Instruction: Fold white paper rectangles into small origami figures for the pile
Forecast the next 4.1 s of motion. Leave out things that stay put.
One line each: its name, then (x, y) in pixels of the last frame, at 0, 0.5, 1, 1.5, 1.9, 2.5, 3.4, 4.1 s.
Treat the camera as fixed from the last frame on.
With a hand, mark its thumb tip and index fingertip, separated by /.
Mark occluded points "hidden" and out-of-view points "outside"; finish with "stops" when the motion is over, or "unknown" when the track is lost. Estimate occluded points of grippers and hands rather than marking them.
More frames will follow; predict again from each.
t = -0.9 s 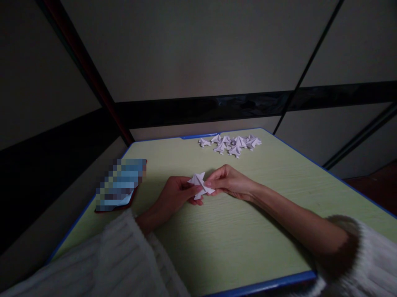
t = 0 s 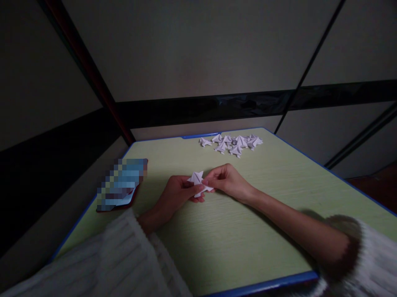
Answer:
white paper origami figure: (199, 183) (203, 191) (203, 195) (204, 198) (203, 191) (201, 188) (201, 196) (200, 187)
left hand: (207, 186)/(206, 190) (208, 198)/(207, 200) (209, 204)/(206, 206) (210, 205)/(207, 206) (209, 197)/(206, 205) (210, 196)/(205, 203) (209, 204)/(207, 206) (209, 193)/(206, 198)
right hand: (200, 184)/(204, 188) (203, 189)/(203, 185) (203, 193)/(207, 191) (203, 191)/(209, 191) (199, 184)/(206, 187) (205, 193)/(204, 185) (202, 190)/(208, 197) (197, 184)/(203, 187)

